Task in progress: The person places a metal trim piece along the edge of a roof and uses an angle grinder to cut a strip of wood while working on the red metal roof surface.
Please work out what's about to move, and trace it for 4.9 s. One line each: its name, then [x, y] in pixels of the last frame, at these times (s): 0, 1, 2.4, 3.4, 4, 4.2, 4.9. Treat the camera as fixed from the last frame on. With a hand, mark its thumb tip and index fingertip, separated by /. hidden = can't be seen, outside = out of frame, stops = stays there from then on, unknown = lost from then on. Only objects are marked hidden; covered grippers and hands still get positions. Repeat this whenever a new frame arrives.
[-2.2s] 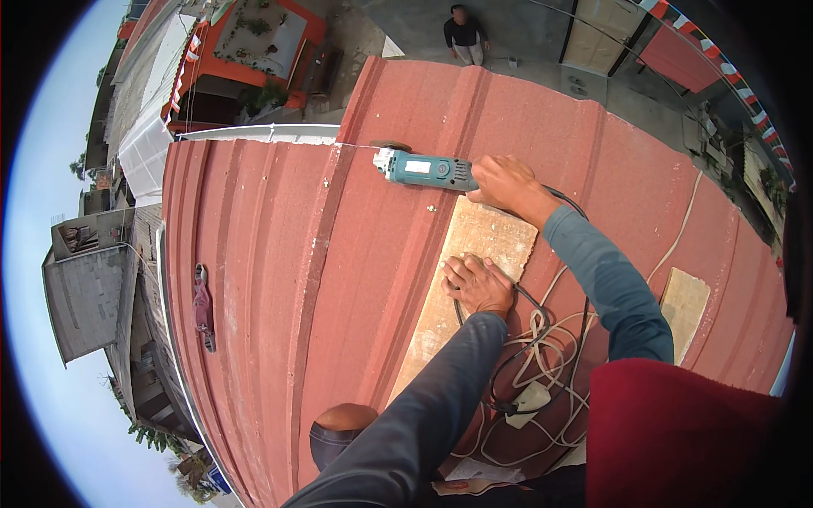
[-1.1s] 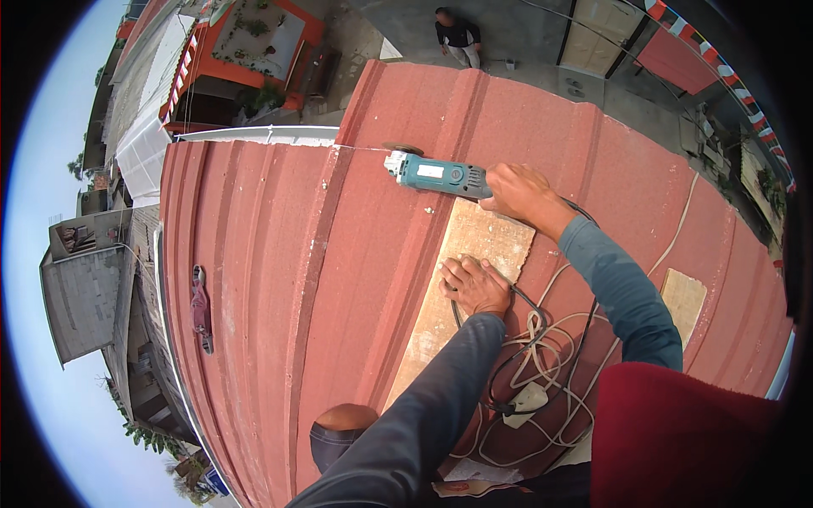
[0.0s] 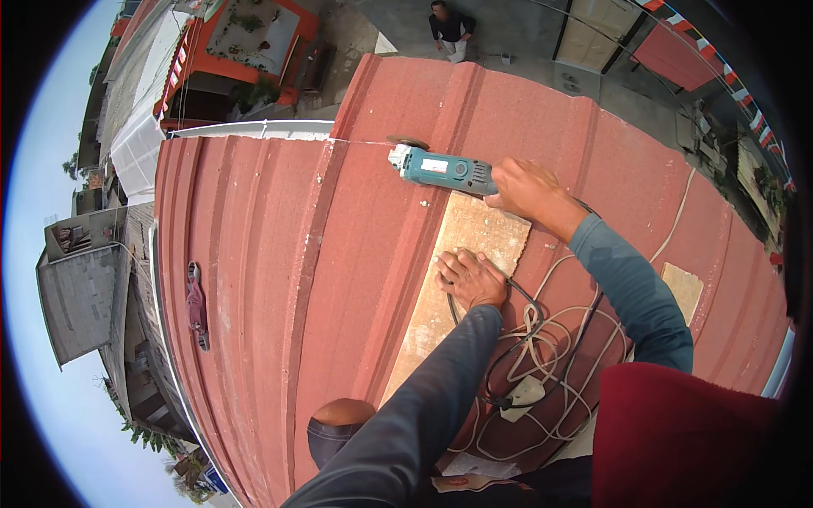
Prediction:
teal angle grinder: [445, 170] [448, 172] [465, 178] [481, 184] stops
right hand: [492, 201]/[501, 180] [496, 205]/[504, 184] [514, 210]/[525, 188] [531, 214]/[544, 195] stops

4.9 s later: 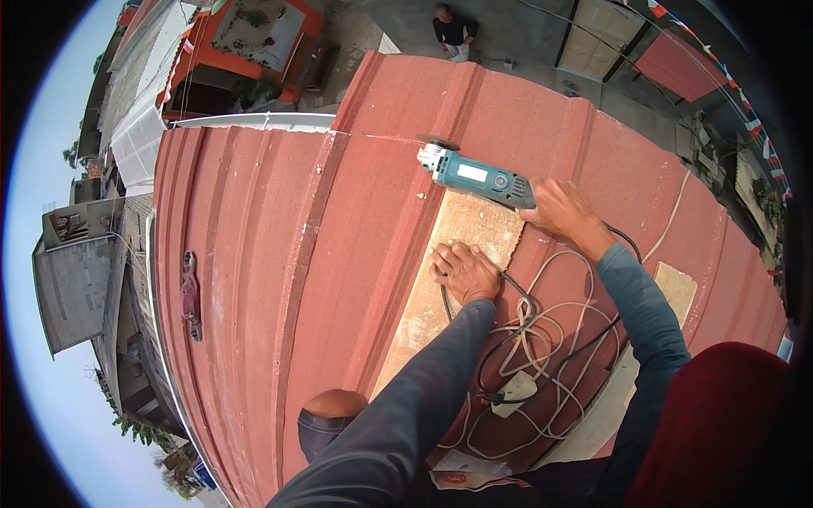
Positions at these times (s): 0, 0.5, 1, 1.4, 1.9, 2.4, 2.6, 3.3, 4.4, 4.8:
teal angle grinder: [480, 178] [447, 165] [451, 164] [540, 180] [559, 199] [460, 179] [391, 153] [377, 155] stops
right hand: [526, 210]/[540, 192] [490, 196]/[505, 175] [500, 198]/[515, 177] [573, 228]/[593, 205] [593, 243]/[612, 220] [497, 225]/[522, 202] [434, 186]/[455, 167] [416, 180]/[428, 164] [424, 180]/[434, 164] [424, 181]/[433, 168]

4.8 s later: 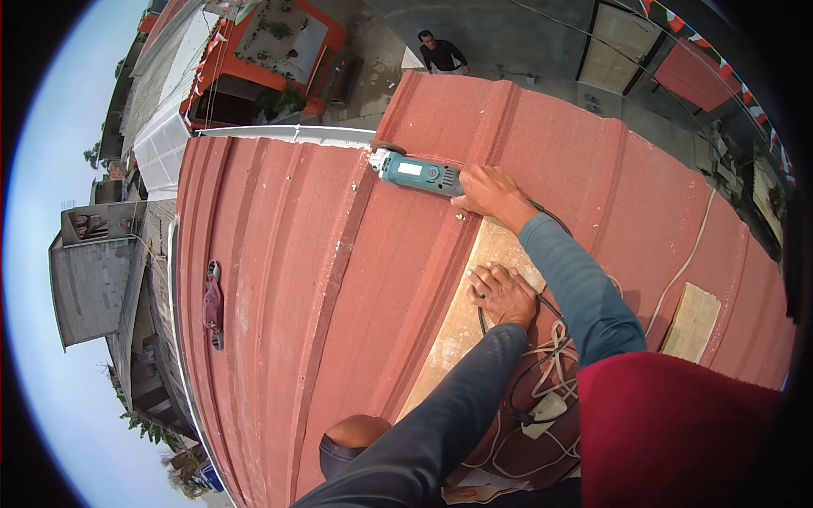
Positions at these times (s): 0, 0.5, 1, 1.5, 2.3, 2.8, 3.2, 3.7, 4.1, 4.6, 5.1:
teal angle grinder: [422, 175] [431, 173] [460, 157] [420, 175] [430, 175] [424, 174] [442, 178] [476, 186] [486, 187] [502, 192] [520, 202]
right hand: [463, 201]/[472, 187] [478, 203]/[492, 185] [505, 193]/[522, 175] [463, 201]/[473, 186] [473, 202]/[481, 185] [469, 201]/[476, 183] [488, 204]/[495, 184] [525, 220]/[534, 199] [532, 219]/[543, 197] [552, 227]/[561, 209] [566, 236]/[578, 217]

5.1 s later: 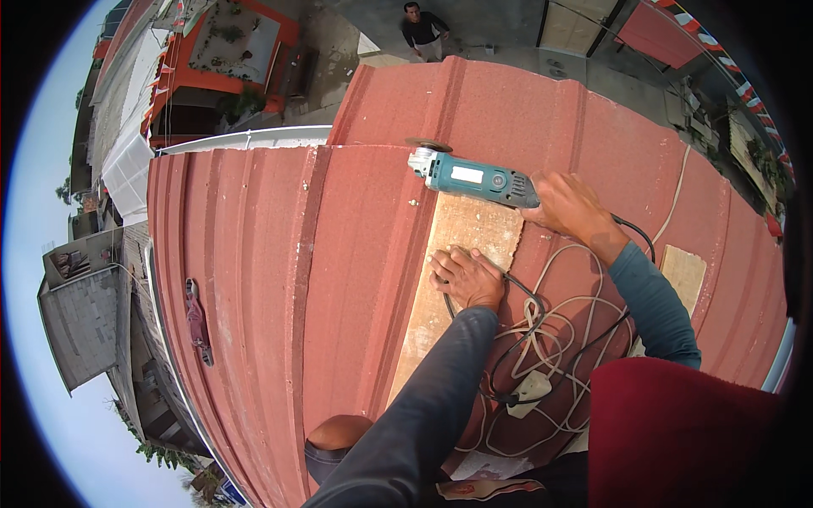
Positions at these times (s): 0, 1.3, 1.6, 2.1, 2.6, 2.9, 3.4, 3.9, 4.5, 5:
teal angle grinder: [475, 179] [743, 300] [736, 371] [659, 343] [643, 342] [645, 337] [644, 332] [646, 330] [645, 327] [656, 320]
long paint-speckled wooden plank: [426, 325] [426, 325] [426, 325] [426, 325] [426, 325] [426, 325] [426, 325] [426, 325] [426, 325] [400, 419]
left hand: [475, 251]/[452, 247] [474, 232]/[450, 231] [451, 242]/[431, 226] [357, 438]/[348, 420] [358, 433]/[339, 420] [361, 429]/[338, 417] [383, 441]/[354, 433] [392, 434]/[359, 426] [402, 448]/[368, 424] [412, 451]/[374, 425]
right hand: [529, 209]/[540, 187] [718, 375]/[732, 365] [708, 411]/[720, 409] [646, 381]/[671, 374] [631, 387]/[653, 370] [630, 384]/[651, 367] [629, 383]/[654, 359] [634, 381]/[656, 363] [632, 375]/[655, 354] [640, 370]/[660, 353]

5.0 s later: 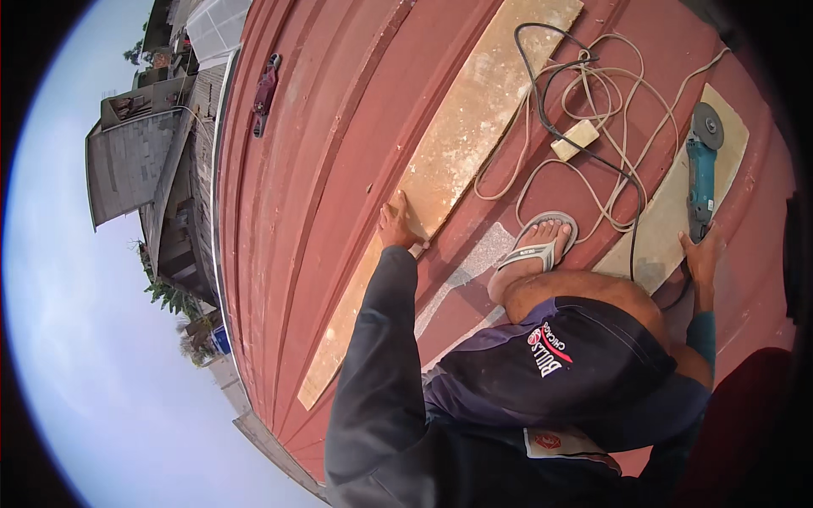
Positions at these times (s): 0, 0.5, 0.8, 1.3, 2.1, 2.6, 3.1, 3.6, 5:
long paint-speckled wooden plank: [426, 190] [436, 178] [430, 159] [446, 130] [494, 61] [707, 171] [749, 317] [683, 363] [656, 367]
left hand: [421, 245]/[396, 190] [404, 226]/[383, 216] [382, 235]/[361, 233] [368, 315]/[344, 319] [303, 334]/[288, 323] [241, 324]/[205, 332] unknown
right hand: [684, 231]/[705, 221] [685, 236]/[711, 221] [677, 161]/[698, 117] [448, 103]/[457, 98] unknown

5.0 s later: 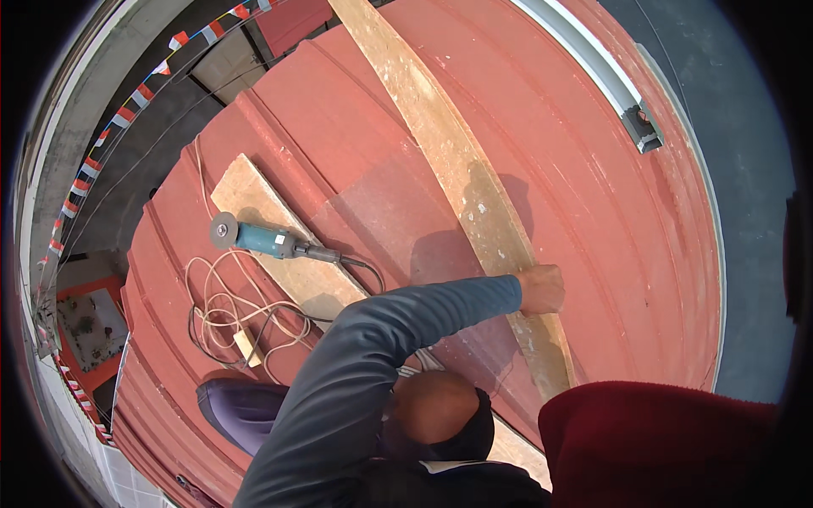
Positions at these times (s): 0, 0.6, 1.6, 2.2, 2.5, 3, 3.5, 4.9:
long paint-speckled wooden plank: [495, 229] [501, 220] [494, 145] [515, 185] [525, 192] [515, 200] [522, 207] [515, 209]
left hand: [529, 307]/[535, 304] [514, 321]/[540, 318] [223, 371]/[225, 345] [229, 407]/[226, 391] [236, 392]/[225, 375] [248, 422]/[234, 409] [281, 429]/[268, 419] unknown
right hand: [598, 442]/[607, 440] [508, 220]/[517, 202] [597, 284]/[605, 283] [552, 208]/[571, 194] [534, 177]/[549, 176] [564, 211]/[562, 218] [582, 261]/[591, 261] [485, 191]/[486, 166]

